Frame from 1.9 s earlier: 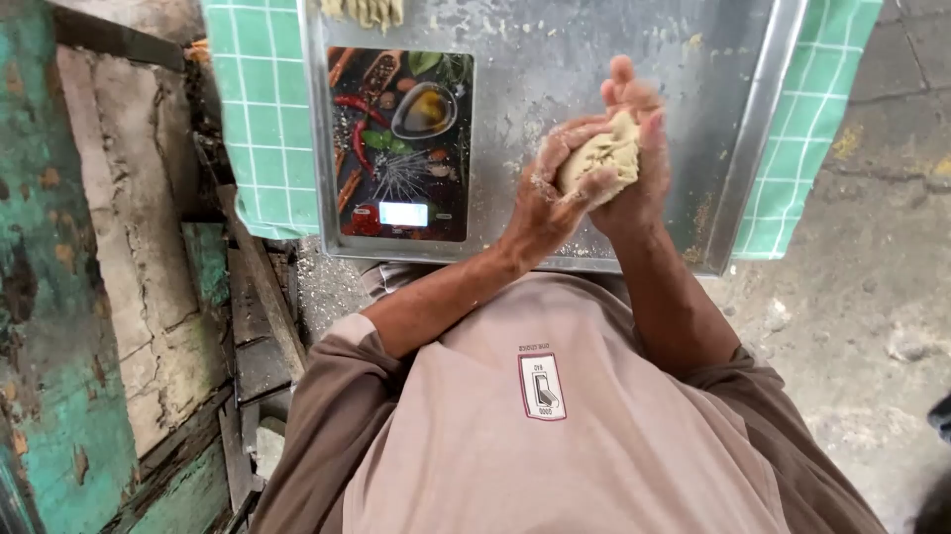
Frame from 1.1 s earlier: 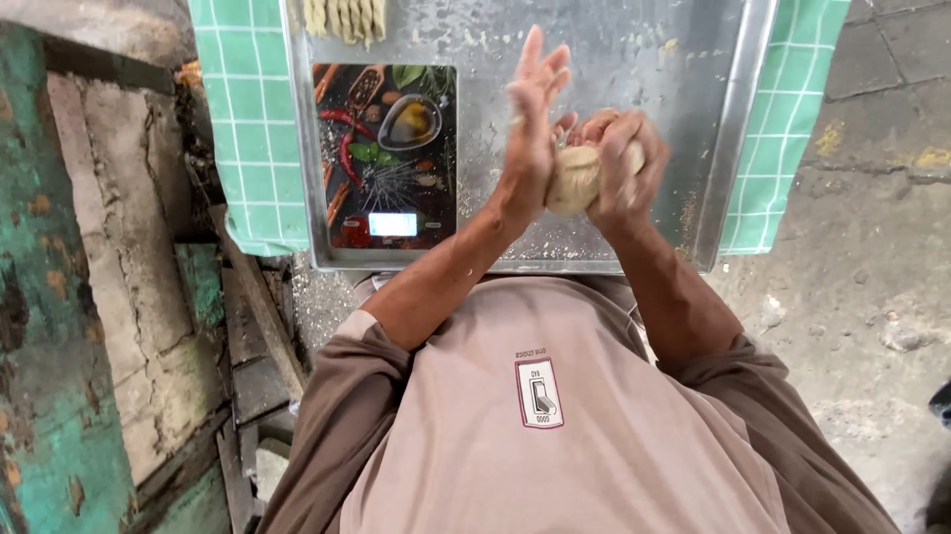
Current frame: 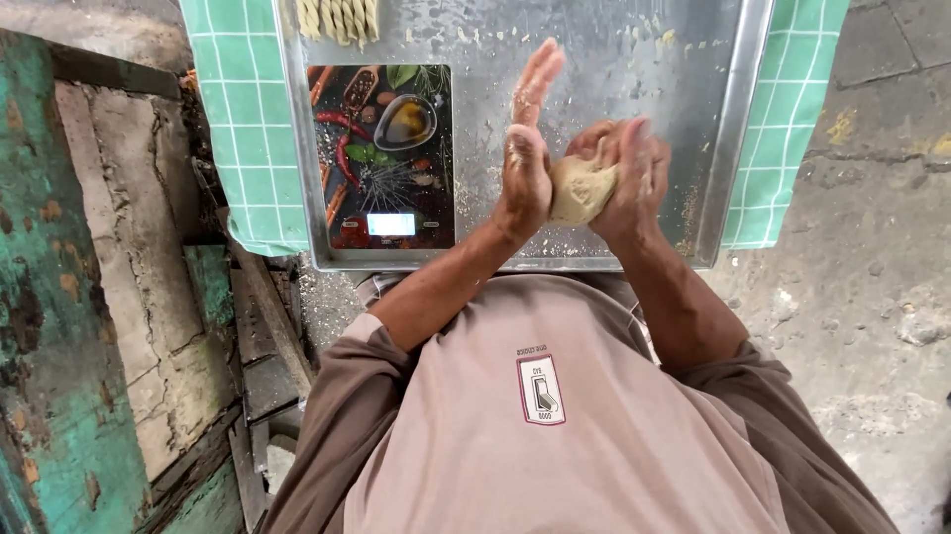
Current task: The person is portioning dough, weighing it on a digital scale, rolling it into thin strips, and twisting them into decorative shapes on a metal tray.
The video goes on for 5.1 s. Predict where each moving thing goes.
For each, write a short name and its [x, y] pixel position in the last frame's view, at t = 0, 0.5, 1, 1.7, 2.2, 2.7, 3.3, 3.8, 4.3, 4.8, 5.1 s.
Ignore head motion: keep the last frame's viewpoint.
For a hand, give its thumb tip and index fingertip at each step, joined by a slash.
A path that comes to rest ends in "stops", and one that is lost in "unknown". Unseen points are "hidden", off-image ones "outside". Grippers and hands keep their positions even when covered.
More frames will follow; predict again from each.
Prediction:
large lump of dough: [581, 190] [566, 168] [559, 145] [562, 140] [556, 157] [552, 146] [535, 150] [534, 141] [540, 147] [527, 149] [527, 149]
small piece of dough: hidden hidden hidden hidden hidden [636, 141] hidden hidden [608, 141] [545, 175] [548, 172]
left hand: [522, 136]/[557, 64] [540, 111]/[561, 133] [507, 92]/[542, 82] [588, 176]/[550, 84] [588, 206]/[566, 134] [569, 160]/[570, 135] [525, 148]/[529, 117] [546, 180]/[545, 161] [548, 178]/[549, 146] [543, 180]/[551, 162] [529, 174]/[538, 149]
right hand: [638, 126]/[601, 168] [649, 116]/[653, 53] [586, 142]/[581, 123] [587, 152]/[590, 132] [582, 162]/[588, 139] [642, 139]/[643, 127] [616, 160]/[626, 145] [572, 155]/[571, 146] [623, 145]/[614, 127] [548, 182]/[558, 163] [573, 156]/[563, 152]

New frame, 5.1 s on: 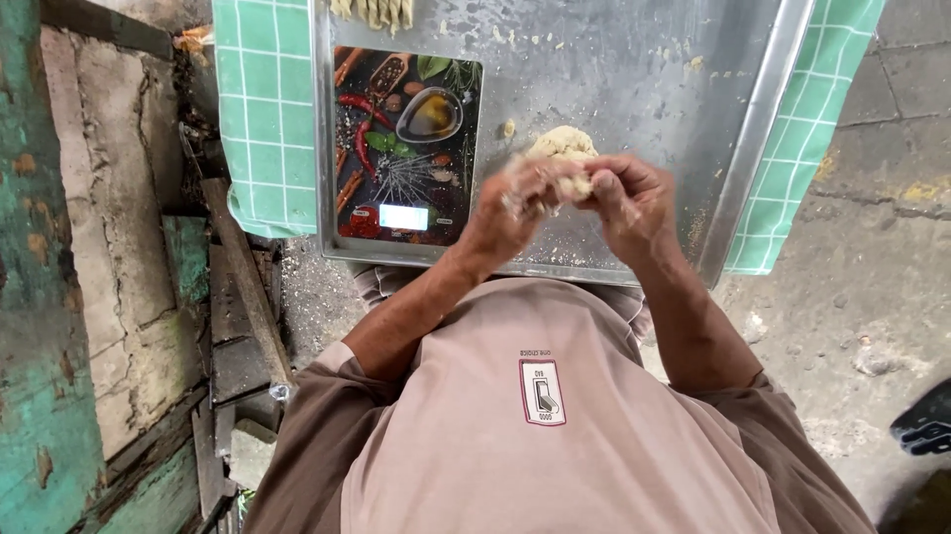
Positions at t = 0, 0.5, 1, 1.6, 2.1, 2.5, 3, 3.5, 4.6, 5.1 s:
small piece of dough: [574, 185] [528, 179] [401, 116] [401, 116] [410, 118] [517, 179] [518, 206] [422, 116] [407, 104] [407, 104]
left hand: [559, 186]/[569, 163] [521, 182]/[531, 168] [352, 109]/[350, 82] [356, 115]/[355, 92] [415, 135]/[395, 109] [515, 196]/[518, 181] [533, 212]/[531, 199] [426, 126]/[408, 87] [319, 137]/[288, 76] [411, 131]/[388, 74]
right hand: [599, 172]/[588, 168] [548, 179]/[544, 167] [642, 136]/[631, 133] [642, 143]/[633, 135] [635, 148]/[625, 139] [523, 190]/[528, 170] [528, 201]/[537, 187] [566, 185]/[551, 168] [646, 145]/[637, 131] [636, 146]/[628, 132]

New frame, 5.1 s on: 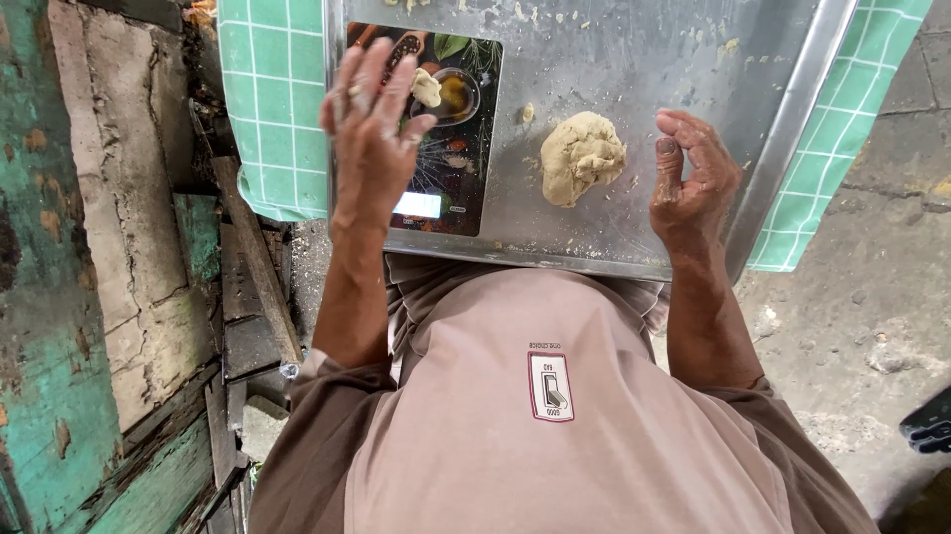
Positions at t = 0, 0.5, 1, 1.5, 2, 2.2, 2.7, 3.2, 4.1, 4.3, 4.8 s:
small piece of dough: [425, 88] [539, 179] [480, 142] [421, 106] [416, 103] [416, 103] [416, 103] [416, 103] [552, 196] [549, 197] [446, 115]
left hand: [428, 113]/[405, 52] [548, 192]/[543, 165] [531, 179]/[532, 163] [425, 98]/[408, 57] [254, 128]/[216, 64] [270, 127]/[241, 66] [325, 119]/[315, 61] [394, 106]/[375, 58] [552, 215]/[559, 182] [557, 210]/[565, 187] [453, 119]/[440, 97]
right hand: [668, 136]/[659, 121] [555, 187]/[558, 163] [589, 176]/[598, 162] [627, 168]/[623, 141] [752, 136]/[742, 119] [778, 138]/[768, 120] [775, 142]/[763, 124] [765, 143]/[755, 126] [556, 196]/[560, 183] [558, 198]/[565, 185] [601, 161]/[594, 149]

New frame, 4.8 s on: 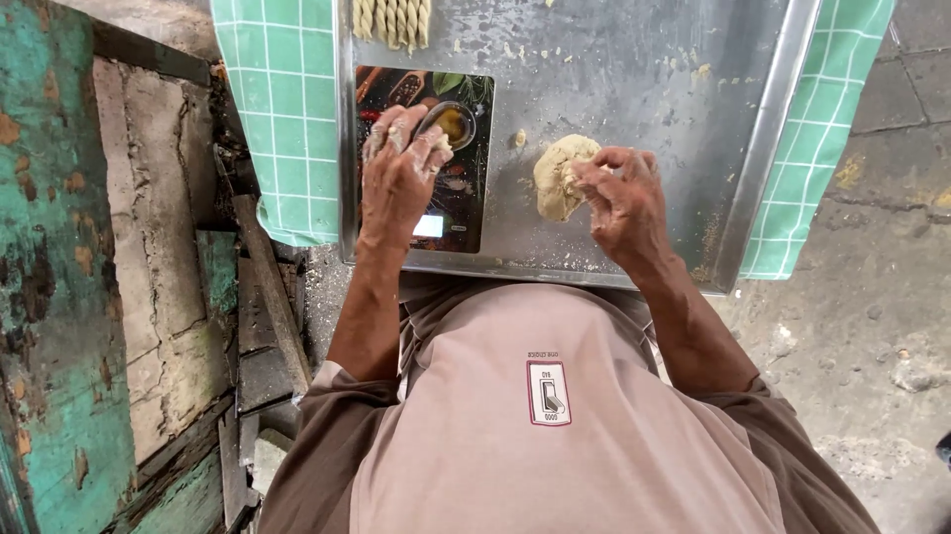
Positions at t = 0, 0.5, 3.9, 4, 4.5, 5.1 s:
small piece of dough: [441, 145] [432, 147] hidden hidden hidden [458, 181]
left hand: [448, 149]/[436, 131] [314, 135]/[305, 113] [446, 154]/[453, 141] [447, 156]/[453, 143] [435, 166]/[442, 153] [464, 185]/[455, 157]
right hand: [584, 178]/[577, 168] [887, 177]/[844, 175] unknown

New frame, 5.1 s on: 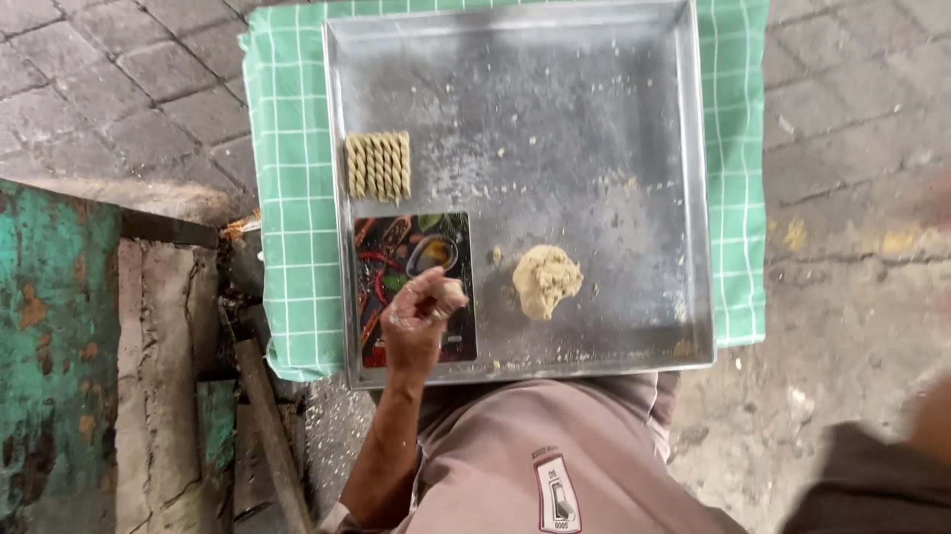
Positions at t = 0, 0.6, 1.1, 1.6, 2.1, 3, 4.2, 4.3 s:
small piece of dough: [452, 294] [528, 294] [527, 295] [523, 299] [542, 289] [534, 295] [550, 289] [548, 287]
left hand: [457, 296]/[446, 275] [528, 305]/[527, 288] [519, 298]/[523, 301] [518, 299]/[527, 316] [539, 304]/[535, 292] [537, 293]/[532, 287] [545, 289]/[538, 284] [542, 284]/[539, 284]
right hand: [763, 296]/[759, 238] [533, 292]/[533, 283] [525, 306]/[527, 280] [523, 310]/[526, 298] [541, 296]/[543, 290] [537, 292]/[542, 281] [540, 297]/[548, 284] [544, 293]/[552, 274]

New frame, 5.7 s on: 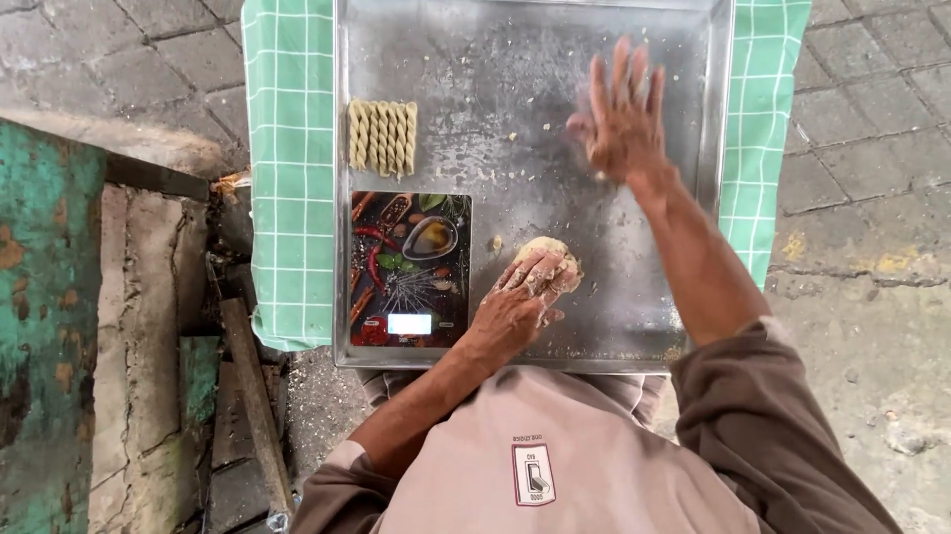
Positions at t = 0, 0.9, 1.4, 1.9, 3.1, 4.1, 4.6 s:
small piece of dough: [602, 175] [615, 175] [623, 263] [612, 160] [606, 177] [621, 196] [622, 201]
right hand: [573, 118]/[603, 55] [585, 119]/[607, 53] [592, 302]/[608, 254] [580, 90]/[607, 38] [581, 138]/[601, 89] [644, 147]/[633, 134] [636, 203]/[636, 200]

